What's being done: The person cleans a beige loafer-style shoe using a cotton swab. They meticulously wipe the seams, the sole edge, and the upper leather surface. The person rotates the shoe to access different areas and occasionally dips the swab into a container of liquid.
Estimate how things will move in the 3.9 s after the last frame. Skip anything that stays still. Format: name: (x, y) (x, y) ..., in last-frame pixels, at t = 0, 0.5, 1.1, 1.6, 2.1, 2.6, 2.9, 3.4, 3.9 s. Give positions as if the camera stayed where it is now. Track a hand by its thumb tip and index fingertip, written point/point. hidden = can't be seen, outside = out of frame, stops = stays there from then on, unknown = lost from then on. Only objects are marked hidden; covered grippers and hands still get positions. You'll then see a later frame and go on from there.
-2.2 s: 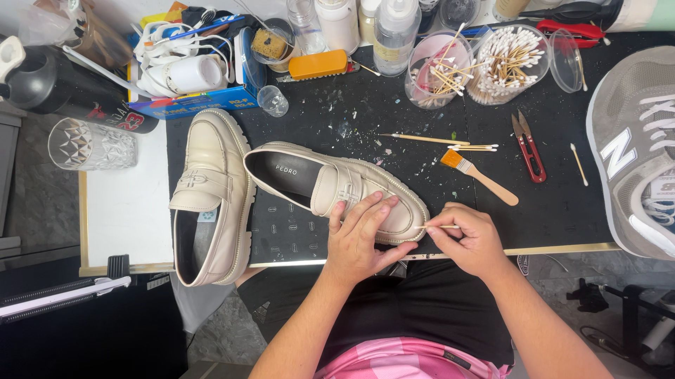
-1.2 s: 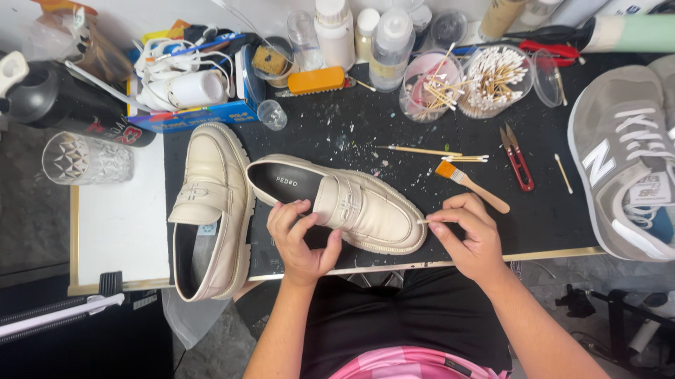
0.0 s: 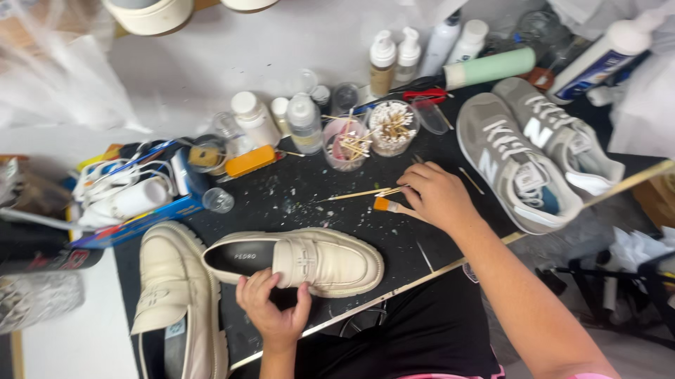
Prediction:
wooden cotton swab: (388, 191) (396, 192) (334, 118) (315, 105) (319, 112) (348, 239) (327, 238) (362, 250) (369, 252)
wooden cotton swab: (386, 194) (394, 193) (377, 183) stops
left hand: (305, 283)/(275, 275) (306, 281)/(276, 274) (305, 281)/(274, 275) (302, 281)/(271, 277) (305, 280)/(273, 276) (317, 281)/(306, 268) (321, 281)/(310, 267) stops
right hand: (404, 191)/(403, 185) (411, 192)/(407, 188) (342, 121)/(343, 116) (317, 104)/(322, 102) (313, 114)/(316, 112) (348, 244)/(349, 239) (325, 243)/(327, 239) (361, 258)/(363, 250) (369, 260)/(371, 255)

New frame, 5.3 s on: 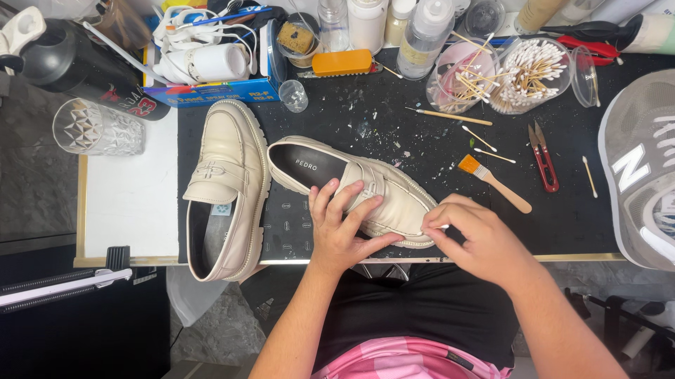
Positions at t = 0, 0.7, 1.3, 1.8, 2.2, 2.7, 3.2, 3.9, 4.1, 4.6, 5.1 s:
wooden cotton swab: (432, 228) (410, 230) (443, 167) (468, 9) outside outside outside outside outside outside outside
left hand: (402, 236)/(378, 201) (400, 235)/(378, 198) (341, 218)/(353, 163) (355, 228)/(354, 152) (355, 224)/(355, 158) (355, 225)/(355, 159) (355, 217)/(354, 155) stops
right hand: (429, 234)/(436, 229) (403, 231)/(417, 235) (443, 162)/(450, 168) (460, 12)/(468, 10) (462, 8)/(465, 10) (427, 14)/outside (430, 14)/(458, 4) (429, 13)/outside (427, 13)/(457, 2) (427, 13)/(462, 3) (427, 15)/(455, 3)

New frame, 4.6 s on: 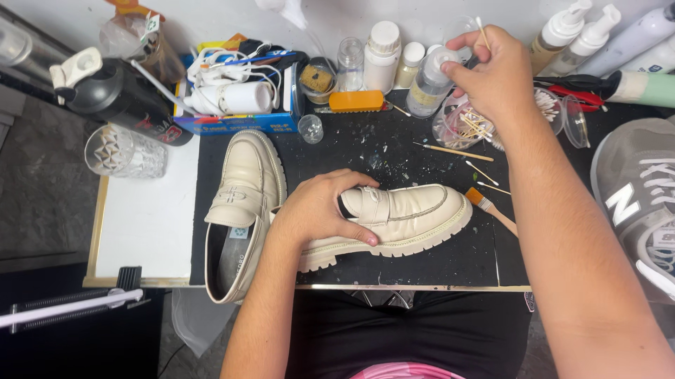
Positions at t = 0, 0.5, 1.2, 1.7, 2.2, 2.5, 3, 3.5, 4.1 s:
wooden cotton swab: (484, 35) (478, 34) (468, 58) (479, 72) (439, 211) (434, 214) stops
left hand: (373, 248)/(374, 187) (373, 248)/(373, 188) (375, 246)/(373, 188) (374, 249)/(372, 190) (377, 255)/(377, 192) (375, 257)/(377, 194) (385, 234)/(379, 194) stops
right hand: (443, 63)/(476, 58) (444, 65)/(470, 57) (476, 63)/(473, 67) (475, 75)/(481, 71) (438, 212)/(437, 206) (431, 218)/(432, 212) stops

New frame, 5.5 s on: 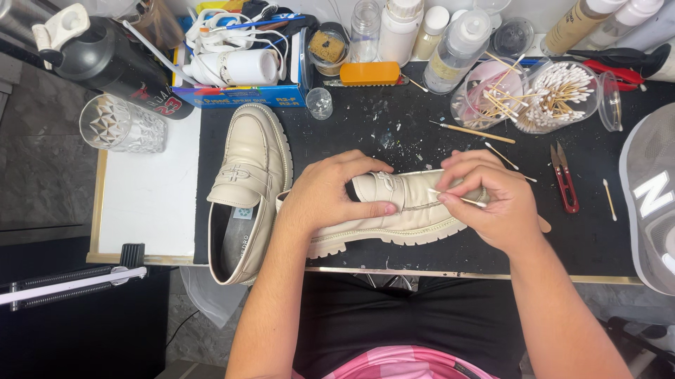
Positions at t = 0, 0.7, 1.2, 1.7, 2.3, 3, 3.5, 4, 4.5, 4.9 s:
wooden cotton swab: (457, 197) (451, 196) (450, 188) (452, 199) (446, 201) (447, 198) (448, 201) (448, 194) (447, 200) (490, 151)
right hand: (439, 199)/(451, 197) (436, 199)/(452, 201) (435, 193)/(452, 196) (434, 203)/(453, 205) (432, 203)/(448, 205) (431, 198)/(449, 203) (432, 199)/(449, 204) (433, 195)/(452, 201) (431, 202)/(448, 206) (479, 147)/(495, 157)

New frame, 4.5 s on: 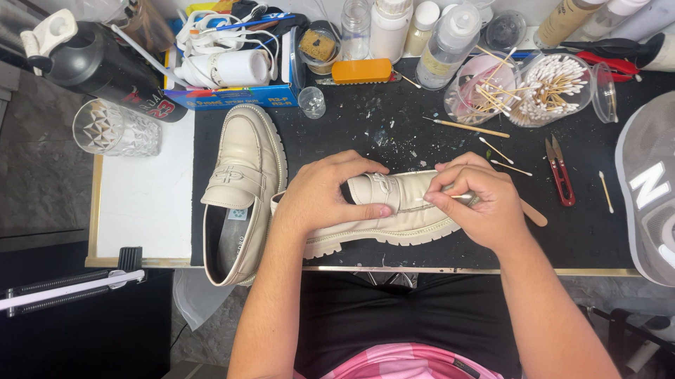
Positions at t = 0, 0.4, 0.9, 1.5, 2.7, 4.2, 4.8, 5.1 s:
wooden cotton swab: (443, 197) (486, 148) (525, 115) hidden hidden hidden hidden hidden
wooden cotton swab: (512, 167) (512, 167) (512, 167) (504, 178) (502, 36) (443, 179) (452, 176) (437, 185)
left hand: (389, 217)/(384, 176) (390, 216)/(384, 174) (388, 213)/(385, 173) (389, 212)/(387, 173) (388, 209)/(383, 173) (383, 202)/(387, 165) (409, 235)/(402, 181) (405, 224)/(401, 182)
right hand: (427, 199)/(443, 203) (474, 144)/(491, 153) (522, 125)/(540, 120) (511, 185)/(520, 183) (498, 38)/(499, 32) (438, 181)/(438, 177) (444, 176)/(443, 174) (436, 191)/(434, 185)

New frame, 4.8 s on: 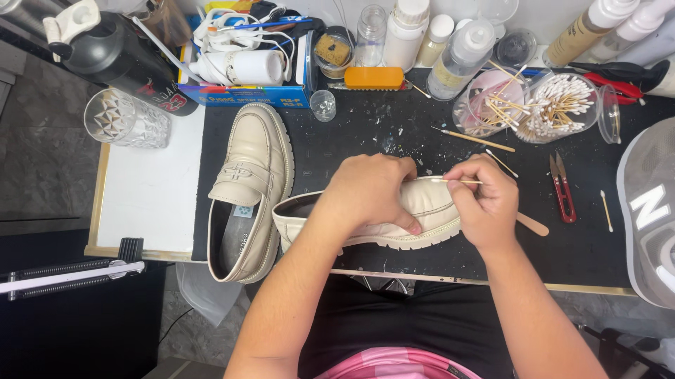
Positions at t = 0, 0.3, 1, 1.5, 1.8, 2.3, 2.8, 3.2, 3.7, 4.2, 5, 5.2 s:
wooden cotton swab: (457, 181) (441, 190) (438, 194) (430, 194) (428, 197) (424, 189) (421, 197) (417, 206) (417, 191) (422, 198) (420, 202) (418, 206)
left hand: (413, 237)/(406, 184) (409, 226)/(405, 185) (410, 226)/(405, 186) (409, 226)/(405, 185) (405, 226)/(405, 179) (399, 226)/(400, 183) (400, 225)/(400, 183) (399, 224)/(399, 183) (400, 227)/(401, 181) (396, 206)/(397, 188) stops
right hand: (448, 181)/(447, 179) (440, 195)/(439, 190) (438, 199)/(435, 191) (431, 198)/(429, 192) (428, 201)/(427, 194) (427, 198)/(427, 192) (425, 205)/(424, 198) (422, 205)/(421, 200) (420, 201)/(417, 190) (421, 202)/(423, 197) (420, 208)/(419, 201) (420, 211)/(419, 204)

